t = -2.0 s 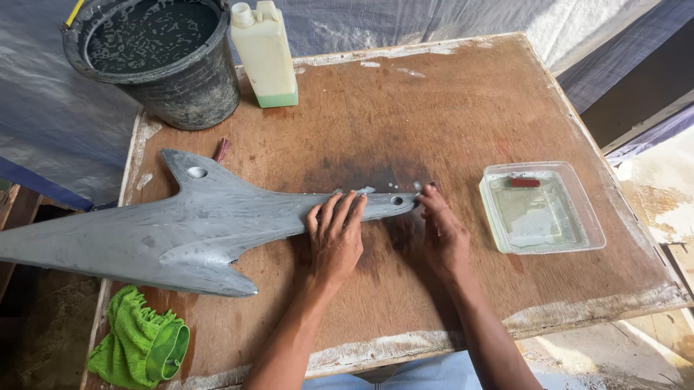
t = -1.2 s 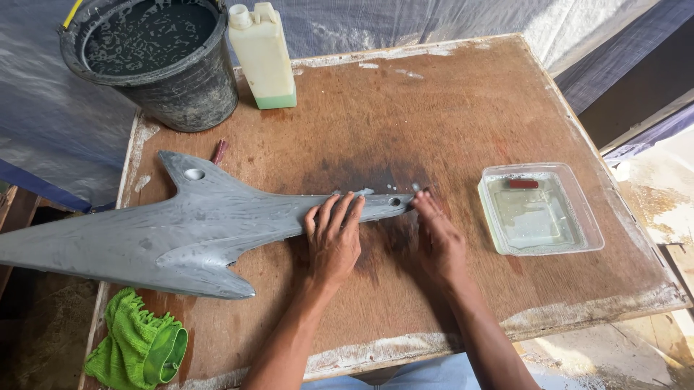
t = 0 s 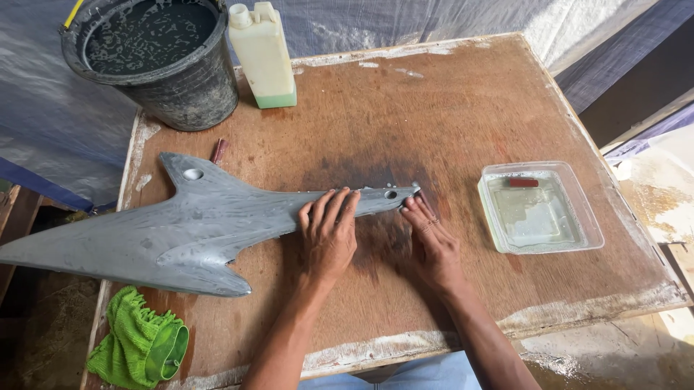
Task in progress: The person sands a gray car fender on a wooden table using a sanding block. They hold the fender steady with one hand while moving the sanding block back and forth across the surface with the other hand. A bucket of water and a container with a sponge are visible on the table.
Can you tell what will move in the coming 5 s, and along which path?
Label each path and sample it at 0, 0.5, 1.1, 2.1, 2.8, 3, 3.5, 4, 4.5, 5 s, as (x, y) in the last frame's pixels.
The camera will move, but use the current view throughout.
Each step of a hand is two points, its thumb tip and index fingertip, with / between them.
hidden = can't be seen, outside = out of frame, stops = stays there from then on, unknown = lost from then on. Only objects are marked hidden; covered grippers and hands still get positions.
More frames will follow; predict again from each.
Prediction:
dark red sanding block: (422, 199) (438, 187) (499, 198) (433, 194) (444, 190) (427, 200) (436, 192) (428, 201) (433, 199) (432, 195)
left hand: (350, 209)/(358, 193) (350, 212)/(360, 196) (355, 212)/(363, 196) (367, 215)/(361, 196) stops
right hand: (416, 225)/(401, 208) (437, 208)/(432, 189) (506, 213)/(495, 201) (426, 213)/(413, 197) (430, 210)/(425, 191) (414, 220)/(403, 209) (426, 218)/(420, 199) (417, 222)/(408, 210) (420, 220)/(414, 208) (423, 217)/(417, 203)

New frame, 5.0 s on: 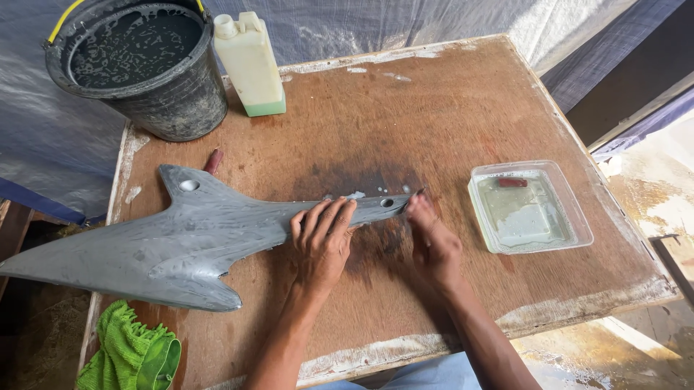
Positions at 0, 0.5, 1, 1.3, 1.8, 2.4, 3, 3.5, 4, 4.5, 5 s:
right hand: (414, 221)/(408, 206) (408, 228)/(402, 213) (420, 216)/(416, 200) (409, 224)/(400, 209) (417, 220)/(412, 204) (421, 213)/(416, 197) (413, 218)/(408, 201) (409, 224)/(401, 211) (417, 214)/(411, 199) (409, 229)/(398, 216) (406, 227)/(396, 212)

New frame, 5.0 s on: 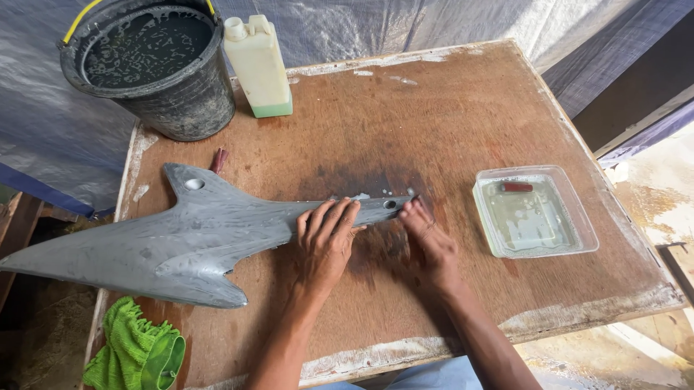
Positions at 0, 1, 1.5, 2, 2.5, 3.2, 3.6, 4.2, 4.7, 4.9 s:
dark red sanding block: (421, 204) (416, 214) (428, 197) (425, 201) (417, 208) (424, 199) (427, 195) (435, 190) (428, 200) (422, 204)
left hand: (363, 224)/(356, 203) (363, 222)/(356, 202) (360, 222)/(353, 202) (361, 223)/(354, 203) (361, 223)/(354, 203) (378, 215)/(365, 194) (379, 214)/(374, 193) stops
right hand: (410, 228)/(401, 212) (406, 235)/(394, 223) (421, 219)/(416, 202) (415, 223)/(408, 207) (406, 233)/(399, 215) (417, 221)/(415, 199) (420, 215)/(416, 193) (425, 214)/(418, 193) (419, 224)/(405, 208) (414, 229)/(399, 206)

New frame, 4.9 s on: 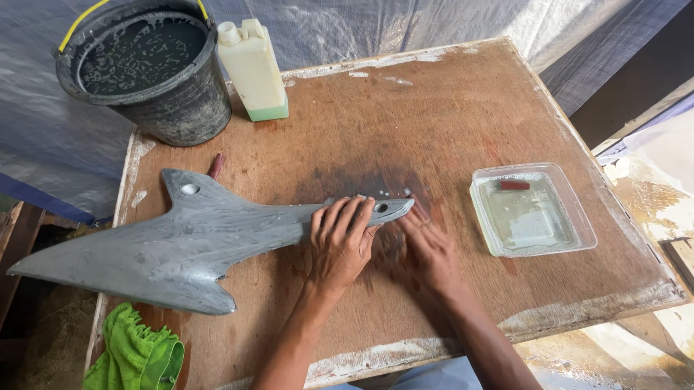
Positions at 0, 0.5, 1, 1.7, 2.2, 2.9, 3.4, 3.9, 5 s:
right hand: (410, 232)/(394, 210) (406, 235)/(390, 222) (415, 223)/(410, 207) (406, 230)/(398, 216) (418, 222)/(410, 204) (406, 234)/(391, 221) (404, 236)/(388, 223) (414, 223)/(405, 203) (406, 236)/(391, 220)

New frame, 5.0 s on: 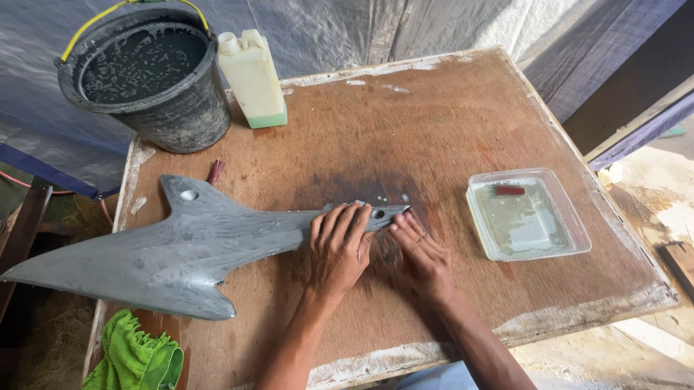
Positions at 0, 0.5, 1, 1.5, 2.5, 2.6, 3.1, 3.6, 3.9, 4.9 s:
gray plastic fender panel: (194, 249) (193, 250) (194, 250) (193, 248) (192, 251) (192, 249) (195, 246) (194, 244) (203, 269) (206, 264)
dark red sanding block: (413, 218) (409, 223) (439, 201) (471, 192) (394, 208) (375, 217) (391, 210) (412, 204) (422, 200) (415, 208)
left hand: (372, 228)/(368, 206) (372, 228)/(369, 207) (374, 230)/(370, 207) (378, 229)/(364, 204) (342, 230)/(341, 207) (335, 239)/(327, 211) (295, 245)/(301, 213) (310, 237)/(315, 214) (320, 244)/(329, 221) (331, 228)/(329, 219)
right hand: (404, 241)/(390, 226) (403, 247)/(389, 232) (442, 217)/(434, 198) (478, 208)/(468, 187) (392, 230)/(372, 215) (374, 243)/(351, 224) (389, 239)/(368, 217) (408, 229)/(392, 205) (415, 225)/(401, 200) (406, 237)/(395, 205)

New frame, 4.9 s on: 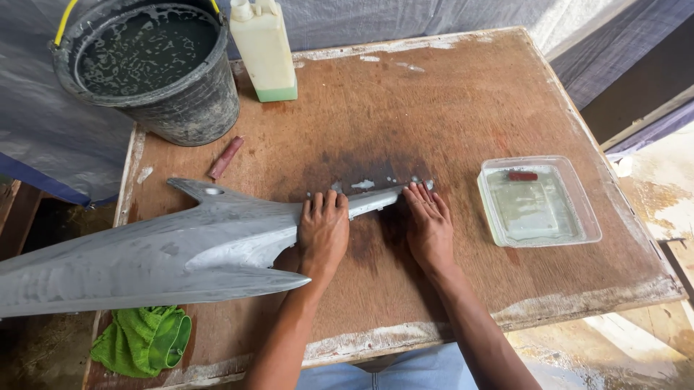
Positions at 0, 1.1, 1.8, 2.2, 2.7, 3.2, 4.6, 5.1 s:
gray plastic fender panel: (215, 241) (215, 256) (213, 252) (214, 250) (212, 250) (210, 251) stops
dark red sanding block: (426, 192) (434, 178) (392, 189) (399, 189) (396, 190) (429, 171) (412, 189) (415, 188)
left hand: (340, 209)/(338, 201) (360, 218)/(338, 187) (350, 212)/(341, 181) (352, 213)/(342, 182) (348, 211)/(339, 182) (347, 215)/(340, 185) (342, 217)/(336, 187) (340, 217)/(336, 187)
right hand: (415, 221)/(406, 189) (425, 200)/(416, 177) (386, 210)/(365, 193) (394, 207)/(377, 192) (387, 209)/(367, 195) (419, 189)/(406, 172) (400, 208)/(383, 195) (408, 205)/(392, 192)

